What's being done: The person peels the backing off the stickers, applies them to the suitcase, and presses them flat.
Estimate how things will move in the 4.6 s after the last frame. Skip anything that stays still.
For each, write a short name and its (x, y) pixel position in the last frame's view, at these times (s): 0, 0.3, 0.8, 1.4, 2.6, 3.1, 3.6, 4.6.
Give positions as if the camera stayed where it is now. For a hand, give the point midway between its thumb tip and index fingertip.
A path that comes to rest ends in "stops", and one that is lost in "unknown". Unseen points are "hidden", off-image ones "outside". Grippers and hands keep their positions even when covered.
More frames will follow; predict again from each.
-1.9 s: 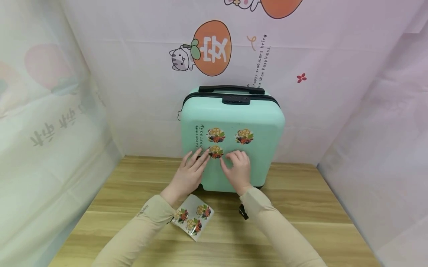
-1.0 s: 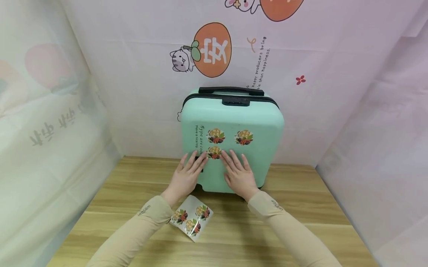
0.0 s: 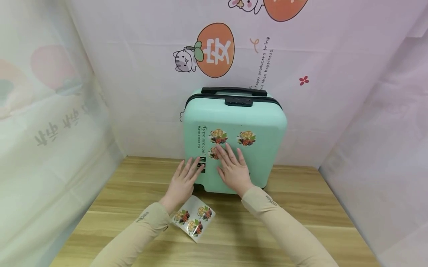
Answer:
white sticker backing sheet: (194, 218) (194, 218) (194, 218) (194, 218) (194, 218) (194, 218) (195, 218) (200, 227)
colorful fruit sticker: (182, 217) (182, 217) (182, 217) (182, 217) (182, 217) (182, 217) (183, 216) (191, 225)
left hand: (202, 174) (203, 174) (203, 174) (202, 175) (193, 188) (188, 201) (187, 208) (190, 211)
right hand: (218, 160) (215, 164) (218, 166) (226, 166) (227, 190) (225, 202) (219, 207) (213, 213)

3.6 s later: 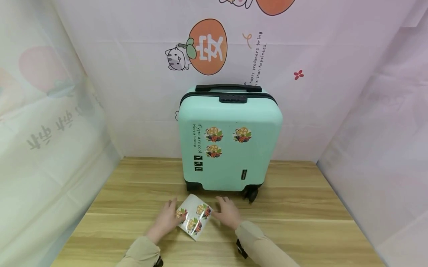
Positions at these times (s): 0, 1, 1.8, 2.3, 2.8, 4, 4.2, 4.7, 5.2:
white sticker backing sheet: (194, 217) (199, 225) (205, 226) (212, 208) (212, 205) (214, 201) (212, 200) (211, 206) (210, 205)
colorful fruit sticker: (182, 215) (190, 224) (193, 221) (200, 203) (200, 200) (210, 203) stops
left hand: (185, 207) (188, 210) (192, 210) (194, 201) (197, 194) (206, 196) (206, 197) stops
right hand: (217, 205) (212, 211) (218, 211) (227, 199) (229, 199) (219, 196) (213, 200) (212, 203) (212, 204)

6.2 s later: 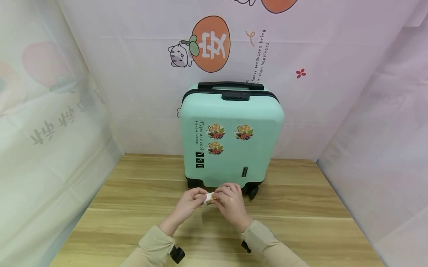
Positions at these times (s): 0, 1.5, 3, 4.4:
white sticker backing sheet: (210, 200) (214, 200) (207, 198) (205, 214)
colorful fruit sticker: (213, 199) (214, 201) (220, 202) (224, 194)
left hand: (212, 196) (211, 194) (198, 195) (188, 208)
right hand: (216, 200) (215, 200) (227, 207) (235, 189)

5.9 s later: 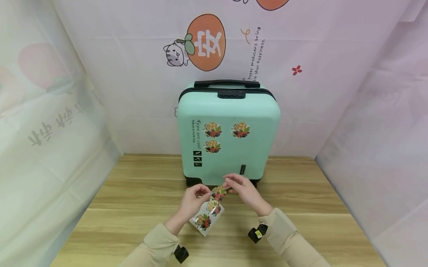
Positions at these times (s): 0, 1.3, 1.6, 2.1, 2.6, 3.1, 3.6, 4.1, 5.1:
colorful fruit sticker: (219, 194) (222, 178) (225, 171) (231, 156) (236, 149) stops
left hand: (215, 194) (219, 178) (222, 171) (229, 156) (234, 150) (234, 150) (233, 149) (233, 150) (229, 161)
right hand: (228, 179) (233, 177) (236, 170) (241, 156) (247, 149) (247, 147) (248, 147) (249, 151) (239, 158)

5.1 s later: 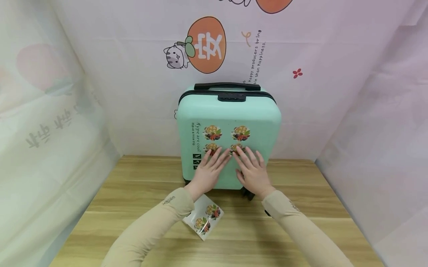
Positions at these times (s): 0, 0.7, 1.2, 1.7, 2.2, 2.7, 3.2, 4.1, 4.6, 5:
left hand: (229, 164) (219, 164) (216, 166) (216, 167) (215, 168) (213, 168) (214, 169) (192, 181) (190, 192) (188, 198)
right hand: (240, 161) (234, 162) (237, 159) (238, 156) (239, 162) (239, 165) (241, 171) (232, 197) (232, 205) (233, 206)

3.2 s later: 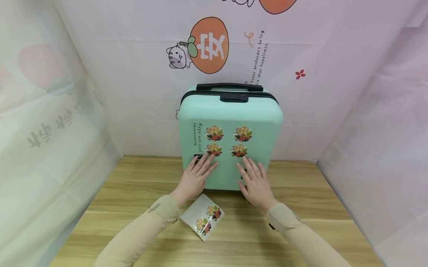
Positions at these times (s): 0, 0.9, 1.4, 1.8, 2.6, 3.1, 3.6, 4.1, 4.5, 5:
left hand: (215, 169) (193, 181) (191, 192) (189, 198) (194, 204) (197, 207) (198, 211) (197, 212) (197, 211) (198, 208)
right hand: (242, 172) (233, 198) (233, 205) (234, 207) (232, 204) (226, 204) (223, 206) (221, 208) (221, 209) (225, 209)

